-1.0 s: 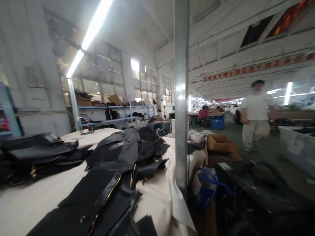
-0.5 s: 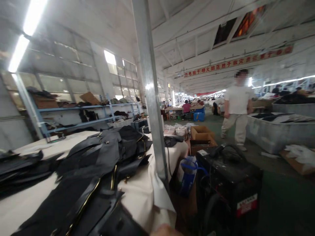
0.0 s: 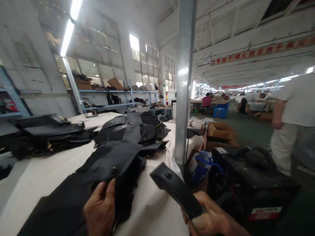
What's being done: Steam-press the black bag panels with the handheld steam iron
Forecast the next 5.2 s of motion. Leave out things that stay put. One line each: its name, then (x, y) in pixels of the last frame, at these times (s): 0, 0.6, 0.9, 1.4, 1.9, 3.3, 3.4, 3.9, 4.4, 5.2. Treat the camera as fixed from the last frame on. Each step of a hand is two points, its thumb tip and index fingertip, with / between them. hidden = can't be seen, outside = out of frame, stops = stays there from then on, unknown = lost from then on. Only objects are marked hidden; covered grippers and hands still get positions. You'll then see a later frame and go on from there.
black handheld steam iron: (178, 190) (163, 196) (157, 198) (164, 192) (168, 196) (143, 173) (146, 171) (144, 185) (164, 196) (173, 179)
black bag panel with gold zipper: (131, 180) (127, 175) (128, 175) (129, 175) (130, 178) (127, 186) (129, 184) (125, 180) (135, 189) (138, 190)
right hand: (198, 223)/(188, 214) (177, 223)/(171, 225) (171, 221)/(165, 225) (179, 207)/(174, 216) (182, 207)/(179, 218) (145, 179)/(143, 186) (148, 176)/(146, 184) (147, 201)/(145, 206) (180, 214)/(174, 220) (178, 186)/(176, 197)

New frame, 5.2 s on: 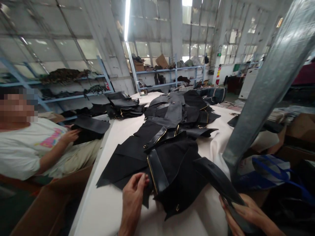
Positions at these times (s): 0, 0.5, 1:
black handheld steam iron: (221, 185) (199, 177) (179, 169)
black bag panel with gold zipper: (175, 174) (175, 176) (168, 176)
left hand: (148, 175)/(147, 176) (151, 153)/(150, 160) (145, 148)/(150, 156)

